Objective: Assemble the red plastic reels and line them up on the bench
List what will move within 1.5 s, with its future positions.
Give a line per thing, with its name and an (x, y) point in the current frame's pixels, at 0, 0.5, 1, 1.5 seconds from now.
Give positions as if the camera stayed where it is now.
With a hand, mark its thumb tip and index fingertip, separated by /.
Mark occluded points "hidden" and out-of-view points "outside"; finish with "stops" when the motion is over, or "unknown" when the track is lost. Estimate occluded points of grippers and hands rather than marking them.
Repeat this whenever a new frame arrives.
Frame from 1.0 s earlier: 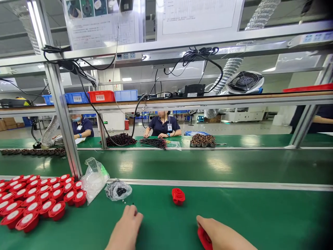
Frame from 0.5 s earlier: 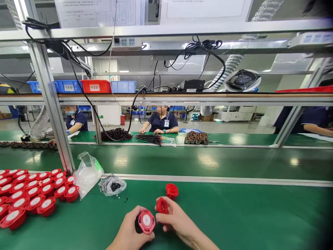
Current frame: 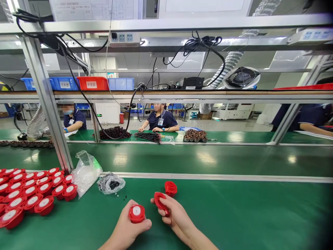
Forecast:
red reel body with white centre: (137, 213) (136, 215) (137, 222) (138, 226)
red plastic cover with spout: (161, 202) (155, 201) (144, 221) (143, 227)
left hand: (150, 223)/(140, 215) (150, 225)/(138, 218) (147, 243)/(153, 231) (147, 246)/(147, 233)
right hand: (158, 197)/(156, 196) (155, 215)/(152, 191) (155, 239)/(144, 209) (152, 246)/(141, 219)

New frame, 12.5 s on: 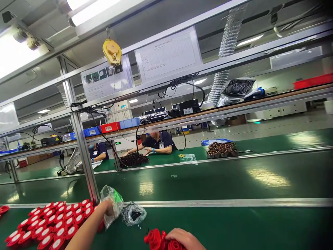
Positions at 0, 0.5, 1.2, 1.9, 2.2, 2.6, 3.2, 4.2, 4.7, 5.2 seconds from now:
stack of red plastic covers: hidden hidden (176, 248) (146, 236) stops
handful of small white parts: hidden (110, 202) (126, 211) (140, 228) (142, 230) (138, 226) stops

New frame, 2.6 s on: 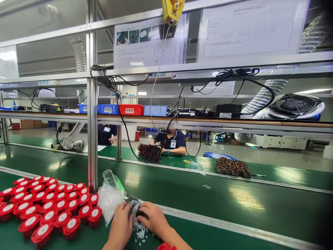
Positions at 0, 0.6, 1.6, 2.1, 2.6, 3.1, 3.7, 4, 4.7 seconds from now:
left hand: (131, 215)/(133, 208) (131, 208)/(132, 207) (165, 249)/outside (130, 238)/(130, 242) (149, 234)/(147, 242) outside outside outside (155, 237)/(151, 239)
right hand: (139, 217)/(138, 215) (140, 212)/(137, 214) (161, 222)/(158, 224) (172, 234)/(170, 242) (180, 230)/(179, 238) (173, 241)/(170, 245) outside (197, 222)/(192, 223) (155, 241)/(152, 242)

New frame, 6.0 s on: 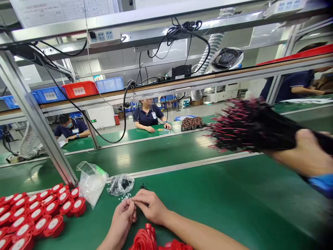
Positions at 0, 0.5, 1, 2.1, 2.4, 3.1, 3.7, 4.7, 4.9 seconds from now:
stack of red plastic covers: (145, 240) (145, 240) (145, 240) (142, 233) (105, 212) (98, 207) stops
red plastic cover with spout: hidden hidden hidden hidden hidden (120, 200) (133, 201) (126, 202) (124, 202)
left hand: (135, 202)/(134, 208) (135, 201)/(135, 206) (135, 202)/(134, 208) (143, 249)/(149, 246) (106, 223)/(113, 205) (125, 197)/(123, 187) (137, 210)/(133, 189) unknown
right hand: (135, 202)/(129, 202) (134, 203)/(130, 202) (134, 207)/(129, 206) (140, 187)/(139, 190) (139, 187)/(139, 190) (136, 198)/(134, 200) (135, 202)/(132, 201) (137, 201)/(132, 197) (137, 203)/(133, 199)

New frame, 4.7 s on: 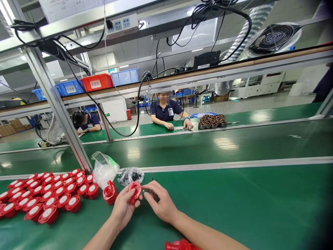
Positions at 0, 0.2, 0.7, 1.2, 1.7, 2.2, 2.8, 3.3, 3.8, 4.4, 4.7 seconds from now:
stack of red plastic covers: (110, 194) (110, 194) (110, 194) (110, 194) (110, 194) (109, 191) (109, 189) (111, 187) (109, 193) stops
red plastic cover with spout: (136, 193) (134, 193) (139, 195) (140, 204) (146, 193) (147, 190) (148, 188) (148, 189) stops
right hand: (147, 194)/(142, 190) (146, 196)/(142, 191) (142, 204)/(141, 185) (142, 199)/(137, 193) (145, 189)/(143, 185) (147, 183)/(144, 182) (149, 181)/(145, 180) (148, 182)/(145, 182) (147, 184)/(144, 183) stops

